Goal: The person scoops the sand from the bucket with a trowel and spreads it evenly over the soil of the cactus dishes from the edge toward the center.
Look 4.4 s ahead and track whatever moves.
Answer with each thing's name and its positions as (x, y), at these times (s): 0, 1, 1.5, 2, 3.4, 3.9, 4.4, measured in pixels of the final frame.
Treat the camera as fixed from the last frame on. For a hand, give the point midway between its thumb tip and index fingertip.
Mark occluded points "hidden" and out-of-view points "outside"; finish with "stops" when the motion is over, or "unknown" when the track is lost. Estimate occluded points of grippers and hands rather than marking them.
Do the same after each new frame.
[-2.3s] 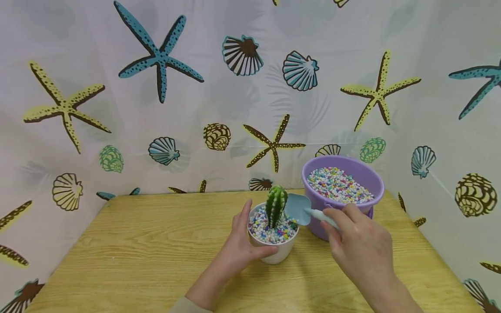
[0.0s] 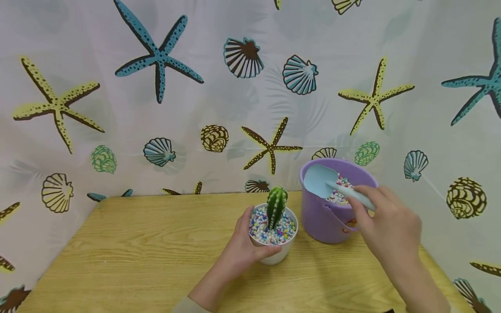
light blue plastic trowel: (333, 185) (364, 176) (366, 179) (367, 181) (364, 184) (363, 187) (359, 189)
left hand: (252, 217) (252, 217) (253, 216) (252, 217) (250, 216) (247, 215) (243, 213)
right hand: (329, 189) (355, 178) (354, 181) (354, 180) (353, 178) (352, 175) (343, 177)

